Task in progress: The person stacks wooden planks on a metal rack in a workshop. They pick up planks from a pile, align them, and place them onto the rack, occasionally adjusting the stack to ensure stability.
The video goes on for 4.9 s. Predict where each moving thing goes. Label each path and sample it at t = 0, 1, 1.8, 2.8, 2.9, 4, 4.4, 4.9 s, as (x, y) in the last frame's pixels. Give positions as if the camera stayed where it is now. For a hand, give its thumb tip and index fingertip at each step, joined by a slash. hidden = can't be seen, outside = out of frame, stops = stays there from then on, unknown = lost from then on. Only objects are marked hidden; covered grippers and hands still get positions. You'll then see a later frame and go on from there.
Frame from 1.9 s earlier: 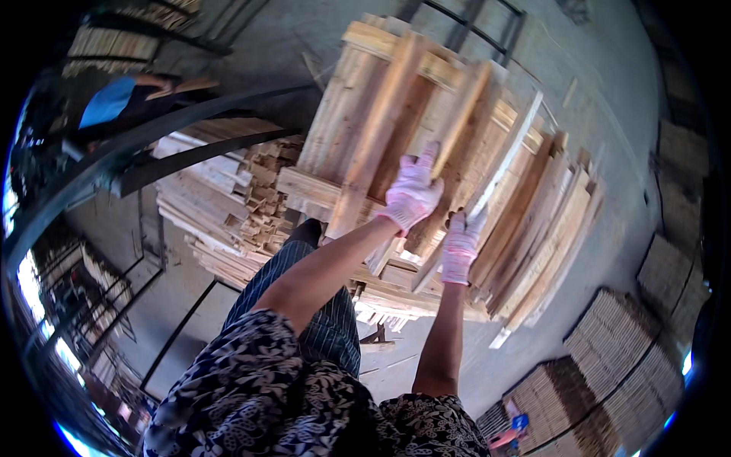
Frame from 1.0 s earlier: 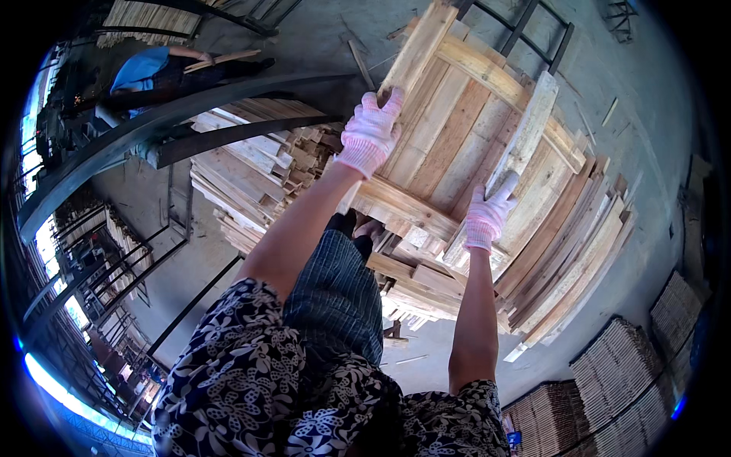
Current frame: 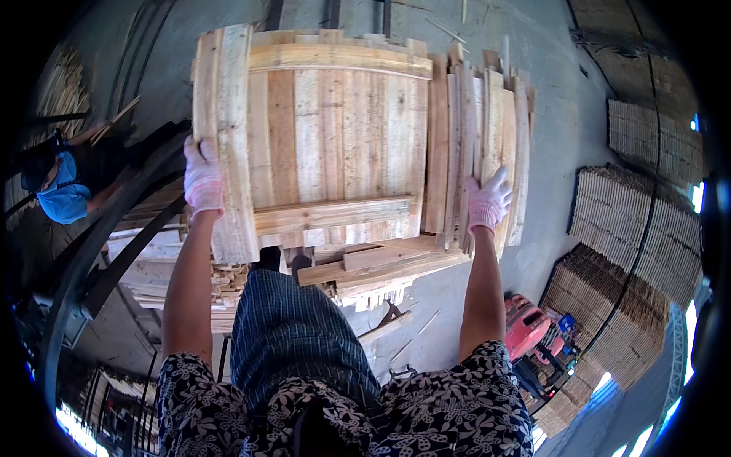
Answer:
pale wooden plank: (492, 149) (335, 109) (253, 141) stops
reddish wooden plank: hidden hidden hidden (449, 137) (397, 112) (277, 144) stops
left hand: (206, 139)/(189, 138) (208, 138)/(193, 141) (200, 141)/(184, 144) (200, 145)/(185, 142) (203, 139)/(188, 141) (201, 144)/(185, 144) (194, 142)/(181, 140) (189, 141)/(174, 136)
right hand: (467, 176)/(501, 165) (330, 155)/(345, 127) (251, 186)/(251, 163) (439, 224)/(463, 198) (390, 198)/(416, 166) (354, 148)/(366, 122) (456, 192)/(482, 177) (469, 189)/(488, 176)

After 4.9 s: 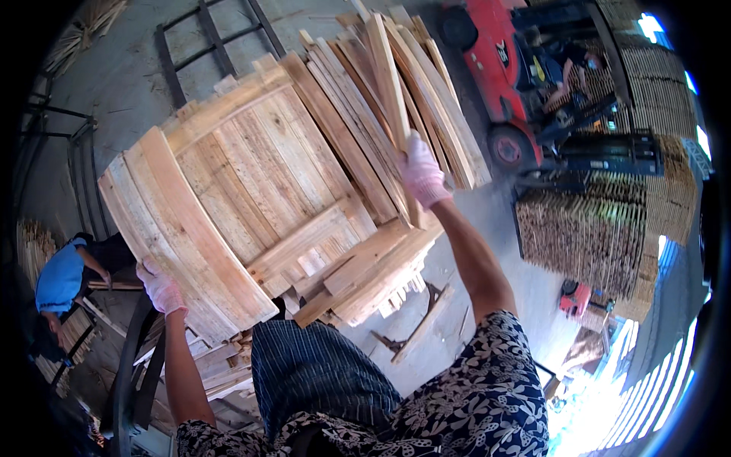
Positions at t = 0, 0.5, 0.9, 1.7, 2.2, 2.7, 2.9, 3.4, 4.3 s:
yellowish wooden plank: (396, 114) (352, 140) (243, 174) (224, 209) stops
bundle of wooden planks: hidden hidden hidden hidden (417, 91) (431, 96) (431, 106) (414, 110) (416, 114)
left hand: (146, 258)/(137, 259) (157, 269)/(145, 258) (148, 263)/(142, 268) (157, 264)/(134, 259) (289, 160)/(277, 139) (405, 130)/(372, 112) (399, 134)/(373, 115) (396, 143)/(376, 121) (393, 136)/(374, 116)
right hand: (404, 155)/(415, 130) (363, 179)/(380, 146) (281, 222)/(278, 188) (386, 127)/(405, 91) (423, 132)/(447, 95) (429, 120)/(443, 104) (447, 95)/(449, 94) (448, 107)/(451, 104) (447, 103)/(448, 115)

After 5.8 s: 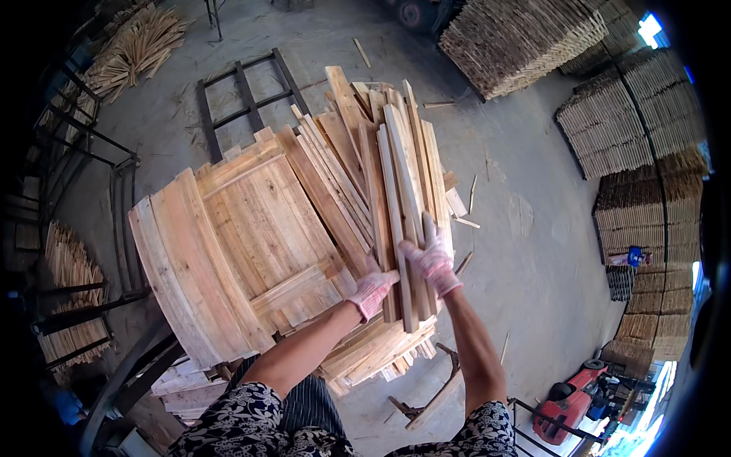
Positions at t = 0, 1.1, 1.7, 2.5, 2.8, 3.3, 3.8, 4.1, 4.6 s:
bundle of wooden planks: (400, 211) (366, 288) (299, 248) hidden hidden hidden hidden hidden hidden
long grained wooden plank: hidden hidden hidden (258, 261) (200, 290) (192, 284) stops
light grey wooden plank: hidden hidden hidden (284, 269) (284, 269) (283, 266) (254, 238) (240, 248) (241, 245)
knotty wooden plank: hidden hidden hidden hidden (253, 244) (253, 244) (253, 244) (253, 244) (273, 234)
brown wooden plank: hidden hidden hidden (360, 232) (365, 232) (376, 209) (339, 222) (358, 225) (347, 215)
left hand: (400, 270)/(374, 255) (351, 347)/(329, 302) (307, 296)/(270, 279) (272, 264)/(251, 253) (205, 278)/(179, 267) (298, 253)/(262, 238) (263, 233)/(242, 212) (248, 234)/(227, 213) (301, 218)/(269, 200)
right hand: (402, 245)/(428, 214) (375, 318)/(366, 302) (303, 268)/(320, 251) (328, 239)/(346, 216) (336, 243)/(356, 222) (343, 218)/(359, 203) (298, 240)/(318, 194) (323, 231)/(340, 194) (309, 214)/(326, 180)

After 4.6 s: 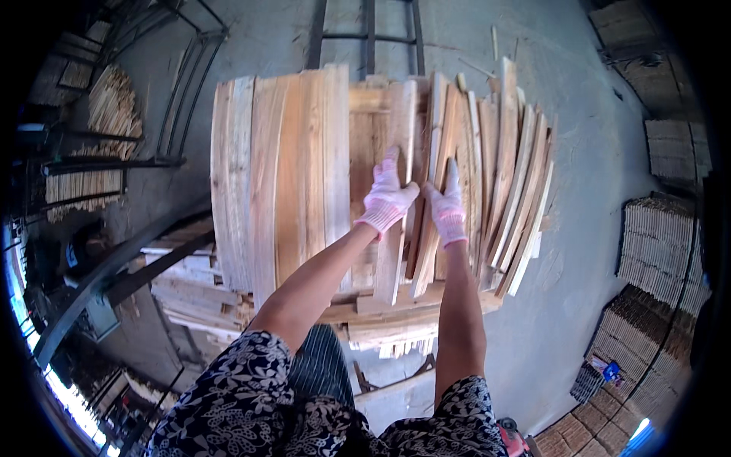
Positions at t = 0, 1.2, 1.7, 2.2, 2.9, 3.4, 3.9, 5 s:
long grained wooden plank: (266, 189) (266, 189) (264, 205) (321, 209) hidden hidden hidden hidden
knotty wooden plank: (395, 192) (379, 185) (374, 193) stops
brown wooden plank: (440, 194) (431, 199) (409, 187) (361, 188) (396, 186) (412, 180) stops
pair of narrow wooden slats: hidden hidden hidden hidden hidden (531, 207) (534, 217) (428, 244)
left hand: (414, 183)/(388, 146) (403, 201)/(372, 163) (278, 221)/(251, 192) (330, 246)/(317, 202) (220, 205)/(208, 191) (206, 197)/(209, 195) (210, 190)/(220, 189) (421, 264)/(404, 229)
right hand: (422, 183)/(451, 158) (424, 213)/(453, 184) (410, 188)/(422, 170) (343, 201)/(369, 166) (393, 152)/(420, 143) (512, 235)/(528, 232) (522, 240)/(532, 239) (401, 306)/(433, 285)

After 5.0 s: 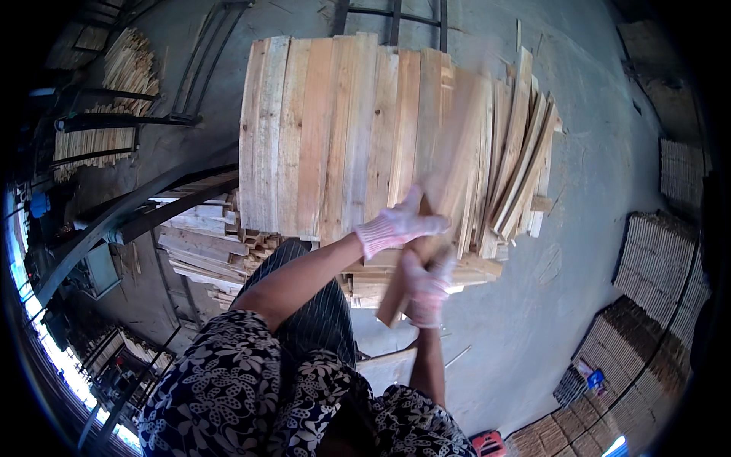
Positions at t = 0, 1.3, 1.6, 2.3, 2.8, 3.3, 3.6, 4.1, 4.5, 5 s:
pair of narrow wooden slats: (440, 200) (309, 130) (322, 137) (335, 160) (313, 178) (274, 167) (212, 190) (239, 206) (233, 192) (286, 263)
wooden slat: hidden (504, 148) (513, 174) (469, 191) (369, 151) (370, 161) (370, 161) (370, 161) (370, 161) (350, 42)
left hand: (432, 215)/(419, 184) (338, 135)/(311, 128) (349, 120)/(322, 98) (356, 160)/(342, 141) (340, 174)/(310, 168) (302, 159)/(272, 142) (213, 158)/(215, 156) (256, 166)/(259, 164) (240, 172)/(226, 155) (309, 270)/(309, 256)
right hand: (409, 256)/(440, 240) (508, 187)/(526, 182) (521, 195)/(533, 190) (449, 226)/(465, 214) (360, 238)/(389, 209) (448, 150)/(472, 141) (438, 116)/(457, 109) (445, 117)/(469, 111) (368, 144)/(392, 118) (357, 51)/(334, 21)

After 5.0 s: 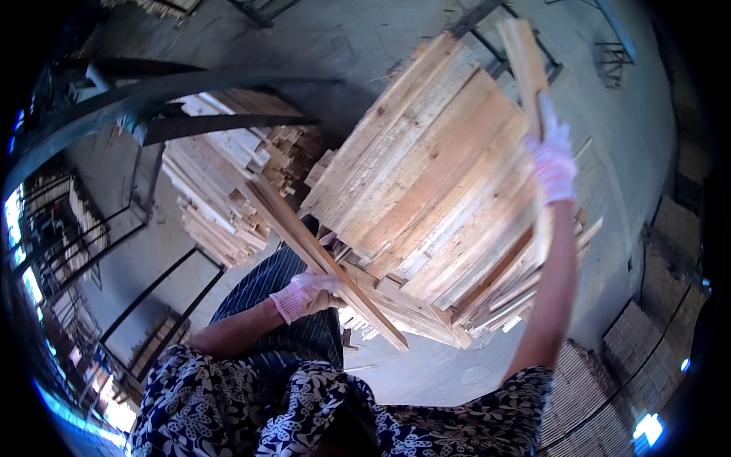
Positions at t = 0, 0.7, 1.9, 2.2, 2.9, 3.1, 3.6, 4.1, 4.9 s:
pair of narrow wooden slats: (323, 263) (346, 273) (331, 282) (368, 260) (398, 238) (400, 245) (409, 239) stops
wooden slat: (540, 131) (526, 103) (504, 123) (508, 121) (522, 136) stops
bunch of rough wooden planks: hidden hidden hidden hidden (555, 296) (555, 296) (534, 307) (514, 326) (539, 322)
left hand: (342, 283)/(344, 264) (377, 281)/(378, 275) (350, 307)/(355, 293) (399, 274)/(394, 262) (298, 185)/(334, 157) (299, 188)/(330, 163) (513, 323)/(513, 300) (519, 329)/(508, 290) (513, 325)/(505, 282)
right hand: (533, 137)/(542, 97) (496, 70)/(503, 46) (487, 119)/(493, 91) (494, 115)/(497, 87) (414, 257)/(400, 235) (411, 259)/(403, 240) (516, 311)/(519, 323) (517, 314)/(513, 314) (522, 327)/(509, 313)

